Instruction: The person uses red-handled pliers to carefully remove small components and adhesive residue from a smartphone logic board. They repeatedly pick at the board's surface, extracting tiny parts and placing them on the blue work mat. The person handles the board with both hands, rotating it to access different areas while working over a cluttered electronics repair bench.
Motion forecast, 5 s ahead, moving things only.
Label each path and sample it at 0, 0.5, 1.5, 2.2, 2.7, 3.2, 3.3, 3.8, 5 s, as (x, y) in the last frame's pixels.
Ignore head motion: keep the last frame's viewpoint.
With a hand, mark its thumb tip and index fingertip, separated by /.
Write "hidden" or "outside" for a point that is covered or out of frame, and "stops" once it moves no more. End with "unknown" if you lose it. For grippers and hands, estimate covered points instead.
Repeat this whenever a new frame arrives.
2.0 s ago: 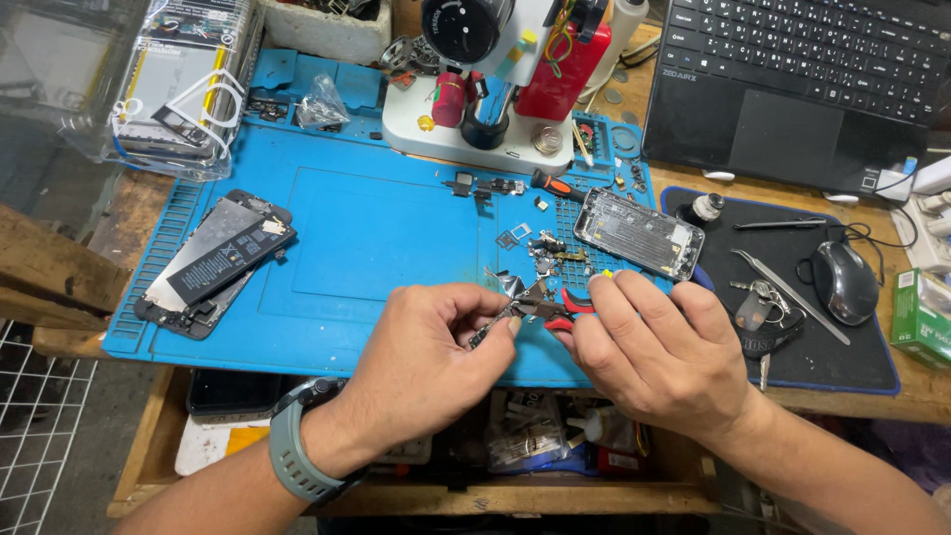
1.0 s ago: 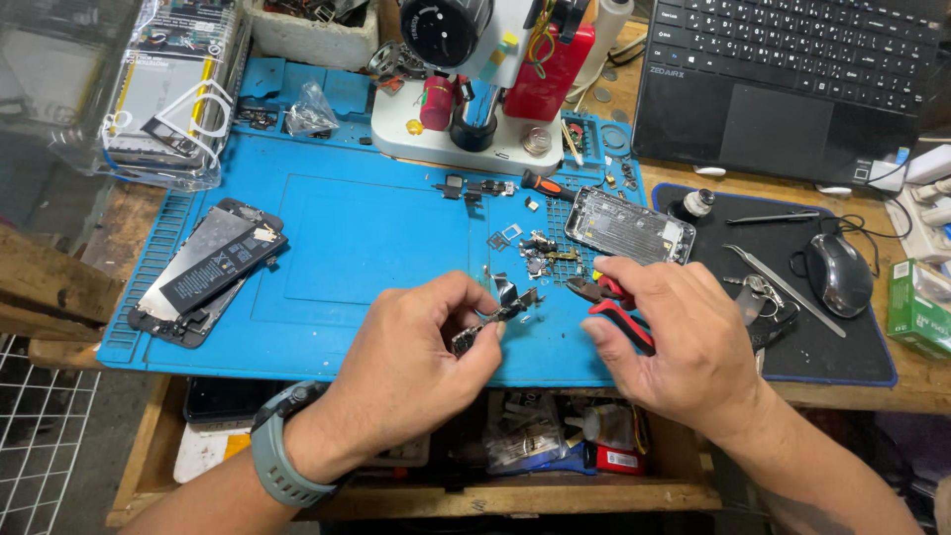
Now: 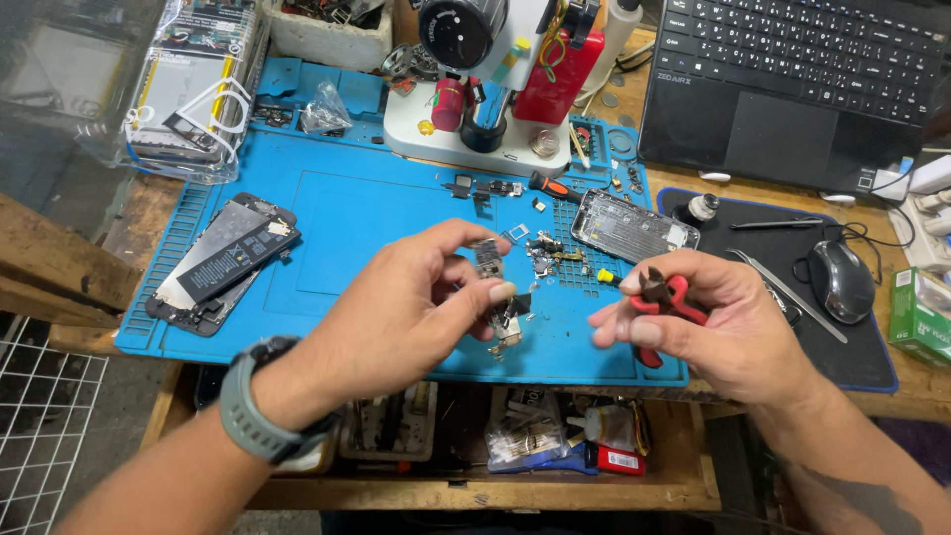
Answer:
red-handled pliers: (658, 302) (591, 311) (575, 314) (567, 308) (567, 306) (571, 306) (566, 310) (618, 309) (572, 321)
smartphone logic board: (495, 290) (518, 284) (517, 298) (521, 300) (521, 283) (529, 268) (527, 273) (530, 275) (526, 303)
left hand: (503, 291)/(510, 259) (529, 274)/(535, 248) (528, 295)/(541, 267) (529, 297)/(545, 274) (534, 274)/(542, 259) (535, 255)/(544, 237) (538, 268)/(538, 259) (536, 270)/(531, 274) (540, 302)/(537, 306)
right hand: (639, 325)/(630, 290) (580, 315)/(560, 322) (566, 321)/(561, 341) (556, 335)/(576, 344) (559, 330)/(568, 310) (596, 307)/(578, 272) (594, 310)/(578, 275) (595, 329)/(587, 298) (571, 347)/(565, 340)

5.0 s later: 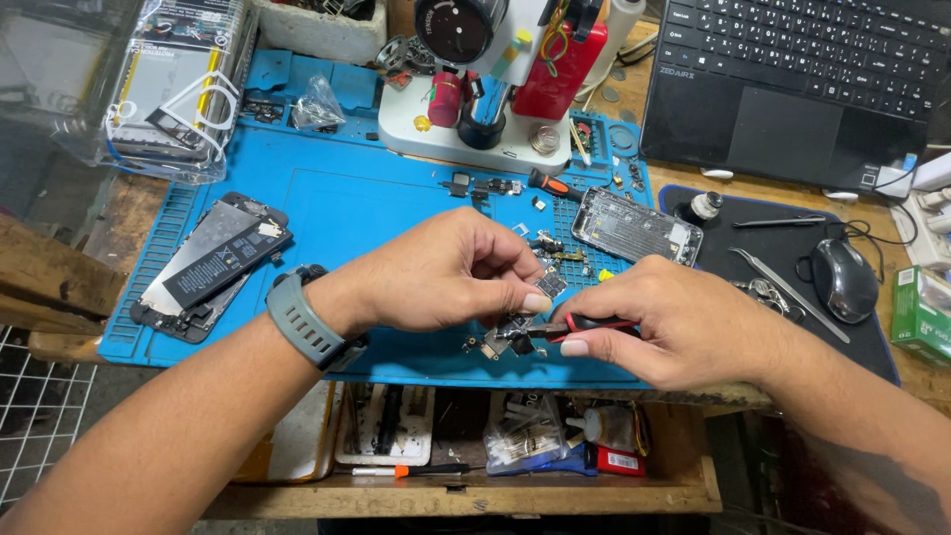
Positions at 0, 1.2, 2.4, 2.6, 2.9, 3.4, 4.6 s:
red-handled pliers: (574, 325) (570, 306) (580, 309) (578, 305) (564, 305) (565, 310) (581, 311)
smartphone logic board: (528, 308) (531, 271) (531, 266) (533, 272) (530, 266) (522, 261) (537, 262)
left hand: (542, 306)/(538, 310) (541, 264)/(532, 265) (543, 260)/(531, 259) (545, 265)/(529, 265) (540, 257)/(530, 258) (538, 245)/(520, 252) (549, 253)/(537, 252)
right hand: (573, 352)/(567, 344) (582, 309)/(571, 279) (564, 339)/(557, 310) (566, 334)/(561, 317) (577, 325)/(557, 280) (580, 289)/(562, 271) (562, 333)/(560, 314)

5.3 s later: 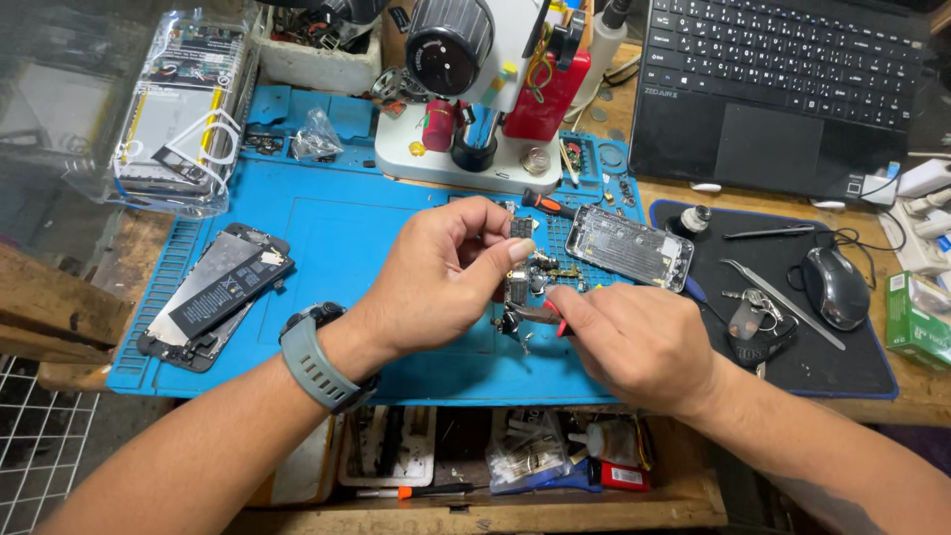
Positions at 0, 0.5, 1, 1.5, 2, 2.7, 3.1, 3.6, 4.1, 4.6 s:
red-handled pliers: (554, 315) (550, 323) (581, 311) (569, 315) (573, 307) (557, 306) (550, 304) (592, 320) (630, 292) (561, 313)
smartphone logic board: (517, 269) (509, 269) (516, 260) (518, 260) (525, 258) (509, 255) (511, 257) (502, 249) (509, 256) (512, 267)
left hand: (527, 248)/(513, 256) (517, 240)/(511, 250) (521, 243)/(515, 244) (525, 247)/(517, 247) (535, 267)/(523, 266) (524, 246)/(493, 268) (526, 250)/(492, 264) (521, 242)/(517, 216) (520, 245)/(520, 206) (526, 258)/(524, 223)
right hand: (574, 318)/(555, 289) (566, 309)/(547, 282) (561, 332)/(557, 309) (551, 340)/(564, 330) (559, 330)/(563, 320) (573, 306)/(560, 284) (573, 310)/(559, 278) (580, 341)/(591, 300) (608, 321)/(633, 268) (560, 324)/(563, 279)

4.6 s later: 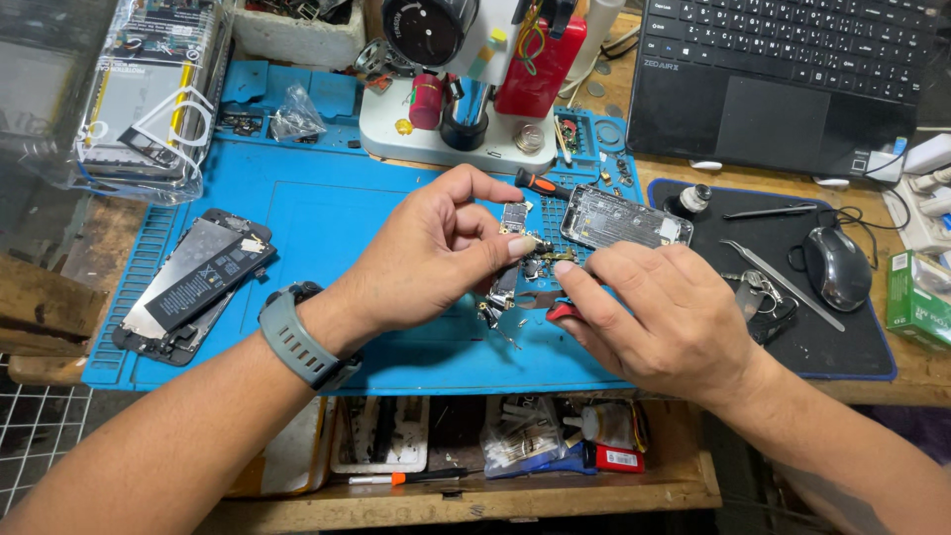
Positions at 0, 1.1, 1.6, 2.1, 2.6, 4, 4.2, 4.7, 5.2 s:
red-handled pliers: (559, 303) (564, 318) (567, 301) (564, 323) (582, 340) (570, 221) (556, 234) (561, 206) (565, 194)
smartphone logic board: (507, 254) (522, 272) (549, 245) (554, 270) (566, 276) (495, 226) (481, 231) (495, 255) (498, 246)
crumpled black and silver adhesive film: hidden hidden hidden hidden hidden (458, 198) (445, 213) (493, 216) (525, 218)
left hand: (522, 246)/(520, 207) (531, 259)/(550, 215) (497, 306)/(513, 309) (487, 314)/(505, 310) (490, 311)/(507, 309) (505, 268)/(501, 253) (502, 262)/(504, 244) (501, 273)/(486, 277) (500, 273)/(483, 283)
right hand: (558, 314)/(561, 268) (553, 339)/(555, 297) (560, 323)/(575, 287) (574, 345)/(577, 311) (596, 314)/(594, 323) (530, 242)/(531, 197) (518, 257)/(520, 212) (508, 248)/(529, 187) (528, 236)/(526, 183)

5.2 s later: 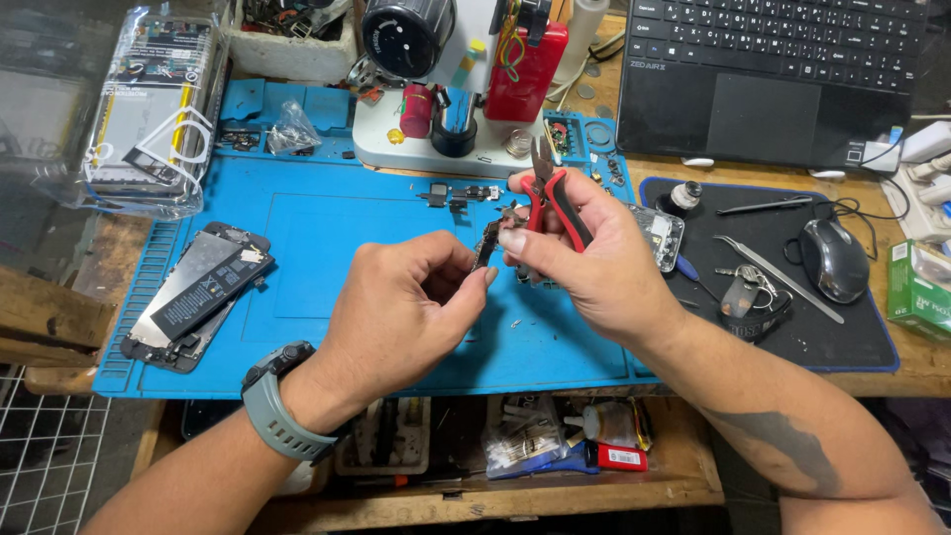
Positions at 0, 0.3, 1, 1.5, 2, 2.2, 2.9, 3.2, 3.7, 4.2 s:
red-handled pliers: (551, 198) (561, 194) (600, 297) (701, 355) (877, 445) (816, 410) (524, 342) (517, 341) (609, 369) (887, 477)
smartphone logic board: (487, 250) (473, 254) (463, 243) (467, 250) (472, 245) (469, 241) (435, 215) (446, 210) (455, 218) (468, 230)
crumpled black and silver adhesive film: (513, 221) (526, 235) (567, 308) (647, 365) hidden hidden hidden hidden hidden hidden
left hand: (488, 276)/(473, 287) (481, 265)/(476, 277) (471, 251)/(474, 257) (469, 270)/(461, 239) (471, 267)/(466, 233) (468, 264)/(463, 228) (441, 233)/(441, 205) (446, 239)/(445, 193) (455, 260)/(455, 195) (461, 263)/(468, 211)
right hand: (516, 239)/(513, 187) (533, 239)/(526, 184) (580, 326)/(582, 279) (684, 385)/(678, 332) (838, 450)/(842, 402) (764, 407)/(773, 386) (537, 354)/(512, 323) (531, 358)/(512, 326) (636, 396)/(612, 348) (851, 480)/(849, 450)

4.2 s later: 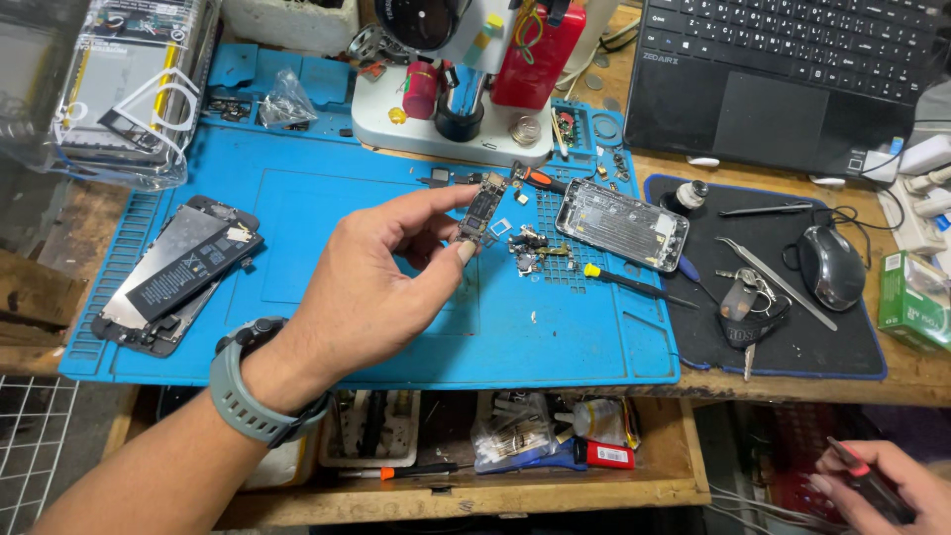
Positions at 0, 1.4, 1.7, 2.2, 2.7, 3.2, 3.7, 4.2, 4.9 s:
red-handled pliers: (865, 479) (574, 215) (579, 212) (588, 210) (590, 214) (573, 247) (563, 251) (558, 253) (566, 262)
smartphone logic board: (478, 215) (505, 255) (502, 259) (509, 255) (476, 237) (460, 237) (465, 245) (465, 249) (470, 255)
left hand: (470, 251)/(479, 195) (476, 254)/(476, 272) (473, 251)/(484, 270) (479, 243)/(490, 263) (492, 251)/(489, 247) (469, 238)/(442, 249) (476, 245)/(453, 255) (481, 252)/(462, 260) (489, 264)/(474, 270)
right hand: (829, 480)/(830, 451) (546, 251)/(540, 228) (554, 248)/(545, 222) (561, 245)/(552, 221) (558, 245)/(552, 216) (548, 267)/(578, 205) (538, 271)/(570, 208) (538, 274)/(563, 217) (552, 284)/(553, 246)

